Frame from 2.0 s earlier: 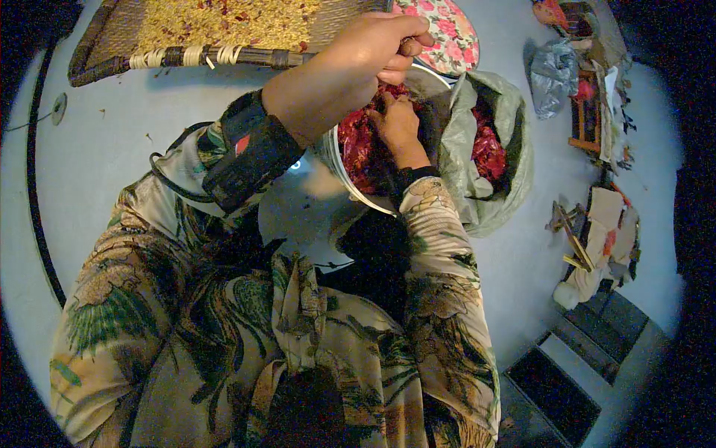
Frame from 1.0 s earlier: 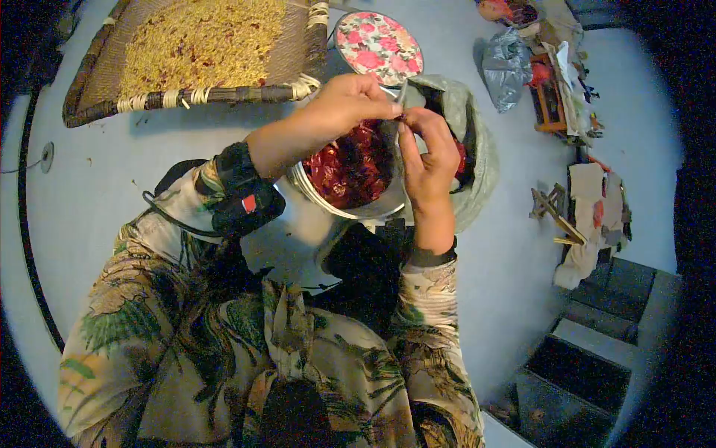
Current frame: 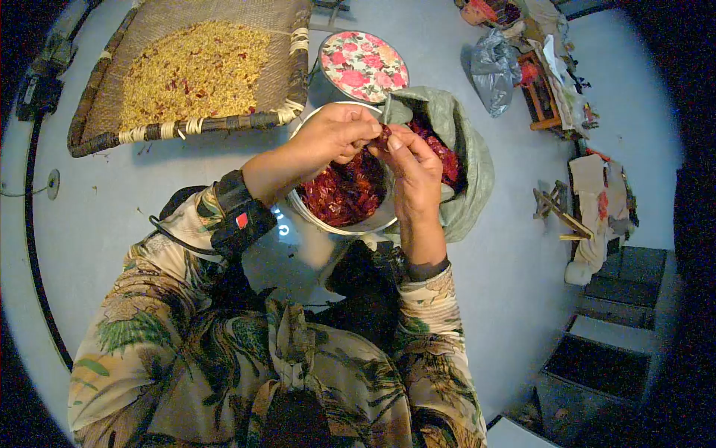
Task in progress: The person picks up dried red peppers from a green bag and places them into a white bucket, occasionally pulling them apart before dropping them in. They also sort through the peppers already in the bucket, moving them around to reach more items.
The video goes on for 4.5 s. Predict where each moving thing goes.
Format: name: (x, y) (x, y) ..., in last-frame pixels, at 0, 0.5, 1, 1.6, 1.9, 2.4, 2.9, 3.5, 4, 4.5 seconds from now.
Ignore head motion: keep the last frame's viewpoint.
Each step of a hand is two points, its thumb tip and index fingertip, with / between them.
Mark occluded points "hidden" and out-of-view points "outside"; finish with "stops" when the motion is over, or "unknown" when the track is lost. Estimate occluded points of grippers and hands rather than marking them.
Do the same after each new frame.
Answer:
right hand: (392, 140)/(387, 137) (401, 136)/(400, 138) (389, 141)/(391, 140) (384, 141)/(381, 141) (392, 137)/(386, 134) (389, 139)/(396, 118) (385, 139)/(380, 134) stops

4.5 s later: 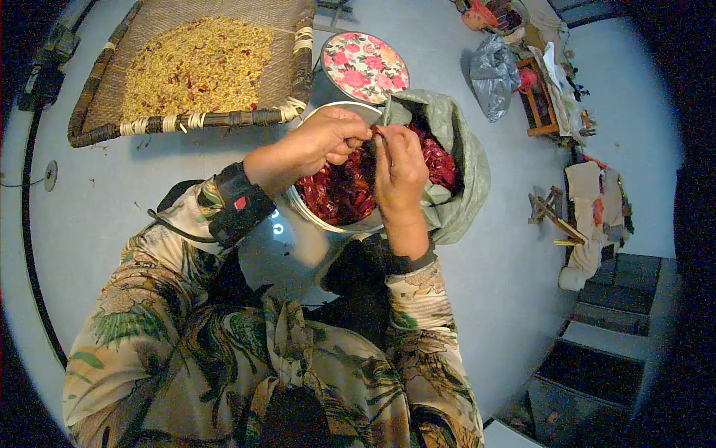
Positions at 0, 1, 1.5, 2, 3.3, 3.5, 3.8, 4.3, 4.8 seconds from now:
single dried red pepper: (375, 130) (411, 131) (406, 127) (396, 121) (377, 149) (360, 152) hidden hidden hidden
left hand: (369, 130)/(364, 135) (352, 100)/(351, 101) (353, 94)/(355, 95) (322, 71)/(329, 77) (286, 59)/(289, 69) (294, 63)/(295, 73) (292, 62)/(296, 72) (295, 59)/(302, 70) (309, 62)/(315, 71)
right hand: (382, 140)/(383, 129) (414, 131)/(404, 130) (413, 131)/(401, 127) (401, 125)/(389, 120) (377, 150)/(373, 149) (359, 153)/(360, 149) (345, 155)/(356, 142) (311, 172)/(333, 139) (304, 179)/(318, 135)

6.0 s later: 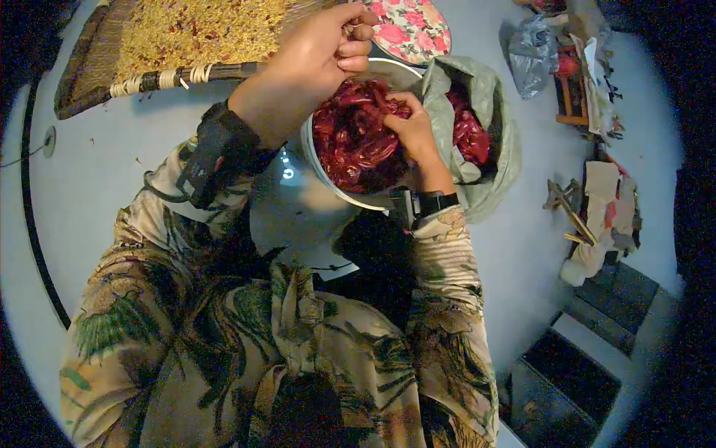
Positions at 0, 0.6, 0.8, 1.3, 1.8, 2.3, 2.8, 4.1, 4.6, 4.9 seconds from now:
handful of dried red peppers: (384, 121) (431, 132) (468, 127) (472, 138) (469, 127) hidden hidden hidden hidden hidden
handful of dried red peppers: hidden hidden hidden hidden hidden hidden hidden hidden (379, 117) (435, 120)
left hand: (359, 6)/(362, 19) (373, 20)/(372, 36) (375, 22)/(369, 37) (377, 27)/(379, 42) (376, 27)/(376, 45) (366, 22)/(367, 37) (347, 8)/(351, 22) (360, 10)/(360, 25) (366, 13)/(369, 26) (373, 19)/(374, 32)
right hand: (381, 120)/(386, 100) (429, 133)/(440, 110) (472, 130)/(486, 114) (484, 151)/(489, 140) (454, 142)/(459, 128) (413, 113)/(415, 100) (349, 104)/(374, 79) (346, 124)/(332, 103) (379, 127)/(376, 95) (437, 129)/(440, 100)

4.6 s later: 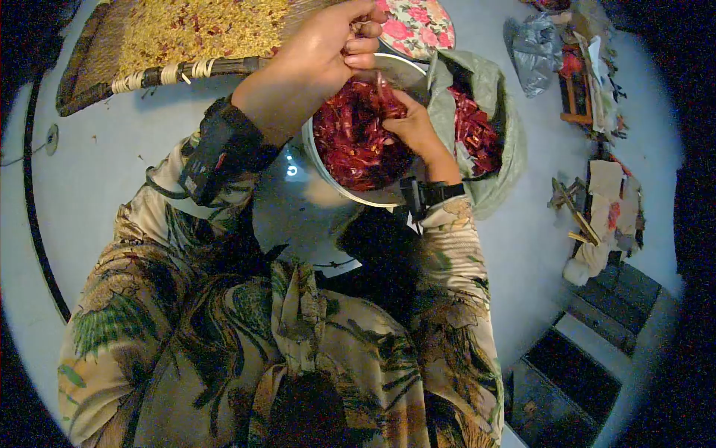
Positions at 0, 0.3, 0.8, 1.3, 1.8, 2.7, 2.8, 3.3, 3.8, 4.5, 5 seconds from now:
handful of dried red peppers: (383, 112) (440, 114) (499, 142) (487, 149) (477, 143) hidden hidden hidden hidden hidden hidden
handful of dried red peppers: hidden hidden hidden hidden hidden hidden hidden hidden hidden (367, 140) (418, 124)
left hand: (368, 6)/(372, 19) (376, 12)/(377, 25) (390, 21)/(390, 33) (387, 20)/(390, 32) (391, 24)/(393, 34) (381, 24)/(385, 36) (381, 23)/(385, 35) (380, 15)/(386, 29) (386, 13)/(388, 25) (394, 13)/(397, 26) (392, 18)/(389, 33)
right hand: (382, 122)/(380, 90) (442, 124)/(445, 95) (509, 141)/(507, 136) (499, 151)/(489, 146) (482, 151)/(481, 151) (373, 150)/(390, 126) (371, 153)/(394, 129) (355, 175)/(365, 129) (348, 171)/(355, 122) (368, 153)/(365, 128) (415, 125)/(417, 116)

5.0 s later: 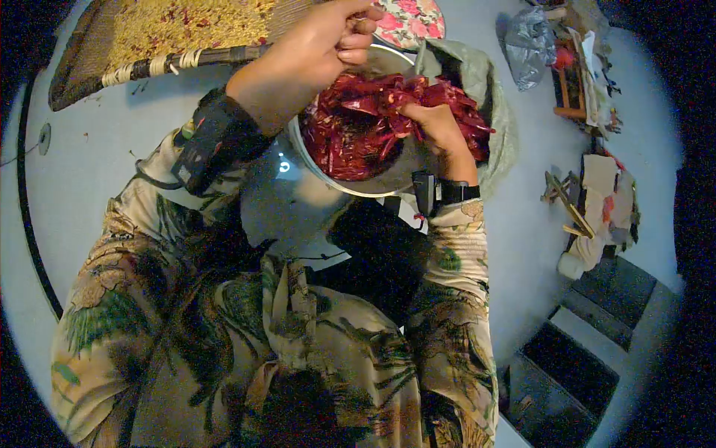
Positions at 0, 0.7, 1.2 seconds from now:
handful of dried red peppers: (401, 106) (479, 114) (457, 114)
left hand: (367, 2)/(363, 15) (359, 18)/(359, 30) (410, 92)/(394, 102)
right hand: (397, 107)/(399, 99) (471, 119)/(482, 106) (462, 128)/(475, 115)

